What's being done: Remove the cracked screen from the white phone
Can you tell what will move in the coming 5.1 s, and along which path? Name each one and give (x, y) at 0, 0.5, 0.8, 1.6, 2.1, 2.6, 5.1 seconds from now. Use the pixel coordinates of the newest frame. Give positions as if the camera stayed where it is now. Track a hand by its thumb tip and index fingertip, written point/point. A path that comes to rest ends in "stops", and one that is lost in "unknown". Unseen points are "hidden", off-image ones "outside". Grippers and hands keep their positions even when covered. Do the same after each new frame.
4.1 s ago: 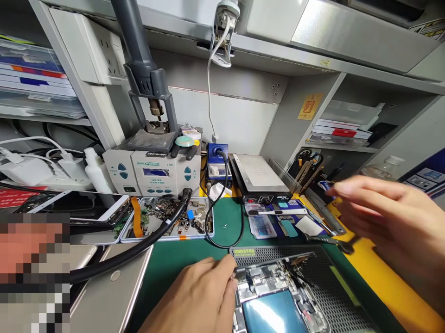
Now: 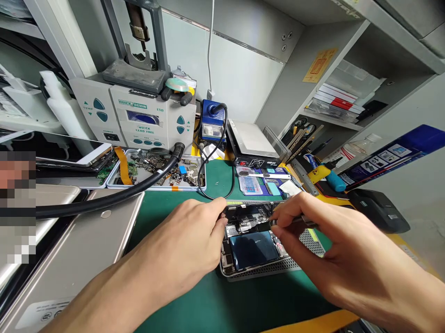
dark green precision screwdriver: (289, 223) (291, 222) (281, 223) (276, 215) (278, 214) (292, 211) hidden
right hand: (282, 237)/(281, 234) (280, 234)/(278, 232) (276, 232)/(280, 230) (272, 226)/(272, 216) (272, 225)/(274, 214) (283, 224)/(287, 209) unknown

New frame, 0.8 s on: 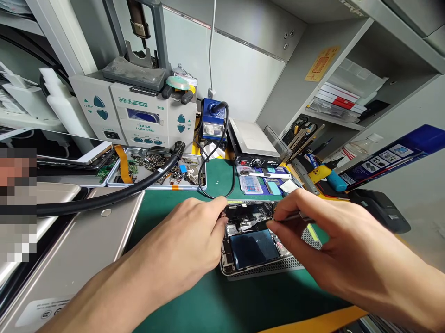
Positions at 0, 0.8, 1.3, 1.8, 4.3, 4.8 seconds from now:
dark green precision screwdriver: (282, 222) (276, 214) (278, 214) (292, 211) hidden (348, 205)
right hand: (276, 231)/(280, 229) (272, 226)/(272, 216) (272, 225)/(275, 213) (283, 223)/(287, 209) unknown

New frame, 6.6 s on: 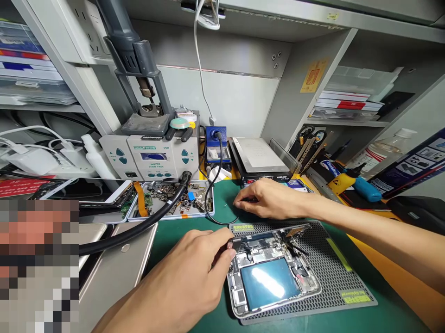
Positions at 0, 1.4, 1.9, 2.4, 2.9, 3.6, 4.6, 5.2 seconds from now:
opened white phone with cracked screen: (270, 272) (258, 262) (261, 265) (265, 260) (261, 264) (259, 262) (265, 269) (262, 267)
left hand: (231, 247)/(227, 269) (227, 247)/(234, 261) (227, 250)/(229, 269) (231, 245)/(225, 265) (221, 255)/(226, 273) (223, 252)/(224, 276) (225, 247)/(223, 264) (217, 251)/(224, 265)

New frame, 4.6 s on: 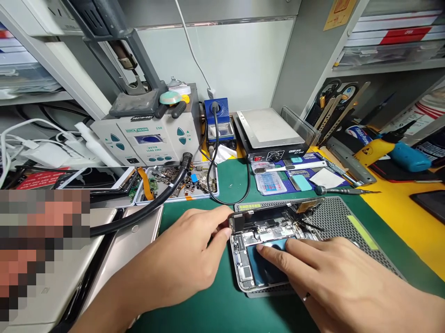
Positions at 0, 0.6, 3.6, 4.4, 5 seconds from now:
left hand: (228, 227)/(227, 243) (220, 232)/(227, 245) (221, 233)/(229, 248) (235, 233)/(234, 239) (225, 234)/(236, 231)
right hand: (304, 274)/(264, 255) (283, 275)/(243, 250) unknown

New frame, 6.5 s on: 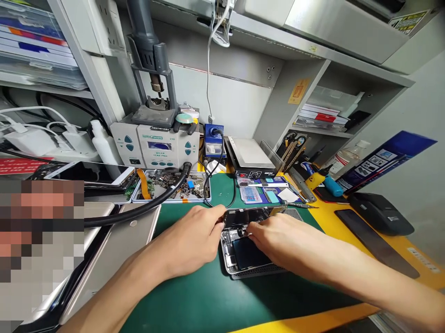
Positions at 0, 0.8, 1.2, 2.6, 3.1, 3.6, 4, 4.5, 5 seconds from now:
small silver metal bracket: hidden hidden (296, 186) (229, 197) stops
right hand: (268, 236)/(266, 247) (269, 241)/(264, 252) (297, 196)/(295, 193) unknown

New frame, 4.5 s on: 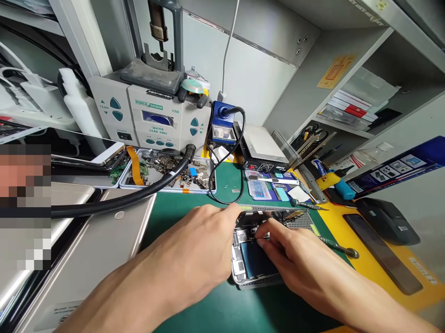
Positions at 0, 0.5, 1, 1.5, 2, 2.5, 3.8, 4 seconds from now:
left hand: (226, 229)/(236, 235) (224, 230)/(233, 237) (226, 228)/(229, 237) (226, 225)/(224, 238) (226, 225)/(225, 238) (230, 223)/(225, 238) (230, 223)/(226, 240) (232, 220)/(226, 237)
right hand: (268, 242)/(268, 251) (268, 245)/(261, 255) (265, 238)/(264, 249) (264, 237)/(261, 244) (268, 248)/(258, 248) (268, 251)/(260, 256) (275, 239)/(277, 246) (273, 236)/(281, 248)

